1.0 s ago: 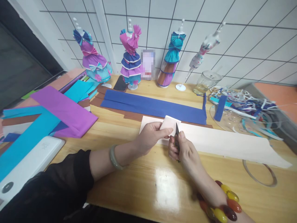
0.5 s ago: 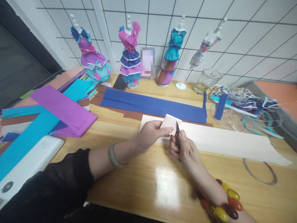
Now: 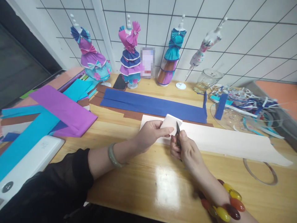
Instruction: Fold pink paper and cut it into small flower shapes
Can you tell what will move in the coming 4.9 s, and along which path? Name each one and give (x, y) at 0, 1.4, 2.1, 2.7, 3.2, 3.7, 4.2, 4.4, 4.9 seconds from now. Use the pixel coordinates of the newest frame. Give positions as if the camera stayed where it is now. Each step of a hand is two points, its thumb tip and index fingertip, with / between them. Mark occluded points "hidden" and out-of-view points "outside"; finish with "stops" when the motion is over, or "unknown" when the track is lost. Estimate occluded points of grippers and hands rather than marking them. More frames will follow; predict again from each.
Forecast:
left hand: (174, 129)/(175, 131) (171, 132)/(170, 133) (171, 129)/(166, 123) (170, 128)/(167, 119) (170, 129)/(168, 119) (170, 130)/(169, 117) (170, 133)/(171, 119) stops
right hand: (180, 130)/(173, 143) (174, 134)/(174, 147) stops

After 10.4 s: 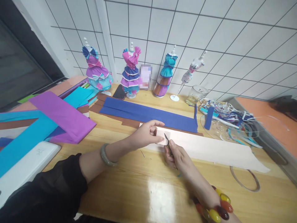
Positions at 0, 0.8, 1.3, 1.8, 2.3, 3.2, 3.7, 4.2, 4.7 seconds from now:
left hand: (166, 140)/(165, 126) (164, 140)/(163, 127) (163, 143)/(163, 125) (162, 145)/(163, 126) (161, 145)/(164, 124) stops

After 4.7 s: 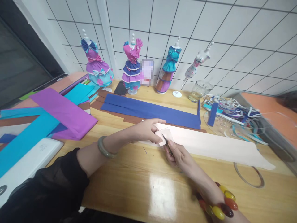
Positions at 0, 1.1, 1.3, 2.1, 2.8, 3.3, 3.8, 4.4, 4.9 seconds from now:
left hand: (162, 143)/(166, 123) (165, 138)/(165, 119) (166, 140)/(165, 121) (167, 137)/(165, 120) (167, 136)/(166, 119) (165, 137)/(166, 122) (166, 136)/(165, 121) (168, 138)/(167, 120) (169, 137)/(167, 120)
right hand: (168, 141)/(169, 156) (171, 137)/(171, 152) stops

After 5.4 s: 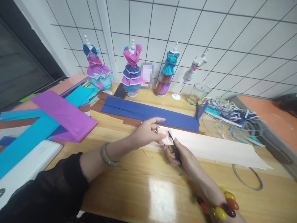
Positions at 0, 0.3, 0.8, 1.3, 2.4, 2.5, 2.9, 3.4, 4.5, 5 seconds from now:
left hand: (168, 137)/(166, 121) (169, 136)/(167, 120) (169, 138)/(167, 120) (169, 138)/(168, 121) (169, 138)/(168, 121) (169, 138)/(167, 121) (169, 137)/(167, 121) (170, 136)/(167, 121) (171, 137)/(166, 122) (171, 138)/(164, 128)
right hand: (174, 138)/(165, 150) (174, 140)/(165, 149) (173, 141)/(166, 149) (173, 141)/(167, 150) (173, 141)/(168, 152) (173, 141)/(169, 152) (173, 141)/(168, 151) (174, 140)/(170, 151) (174, 139)/(172, 152) (174, 139)/(175, 153)

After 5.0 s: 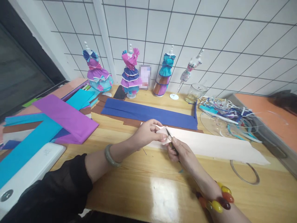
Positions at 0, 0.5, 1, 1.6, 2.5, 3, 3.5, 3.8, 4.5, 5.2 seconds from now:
small folded pale pink paper: (164, 135) (164, 135) (167, 132) (167, 137) (169, 139) (163, 126) (165, 132) (165, 132) (164, 130) (167, 131)
black thread snips: (173, 142) (173, 143) (177, 142) (187, 139) (182, 139) (176, 141) (174, 145) (173, 144) (170, 138) (171, 138)
left hand: (169, 137)/(163, 128) (170, 133)/(165, 134) (168, 131)/(164, 131) (171, 134)/(165, 135) (171, 136)/(166, 136) (166, 126)/(166, 128) (169, 130)/(167, 132) (170, 131)/(167, 132) (168, 131)/(165, 131) (169, 133)/(167, 131)
right hand: (172, 138)/(173, 152) (173, 138)/(174, 152) (177, 135)/(170, 147) (174, 139)/(175, 141) (173, 139)/(178, 145) (178, 135)/(171, 144) (174, 138)/(169, 147) (173, 139)/(170, 149) (171, 140)/(168, 145) (171, 139)/(170, 144)

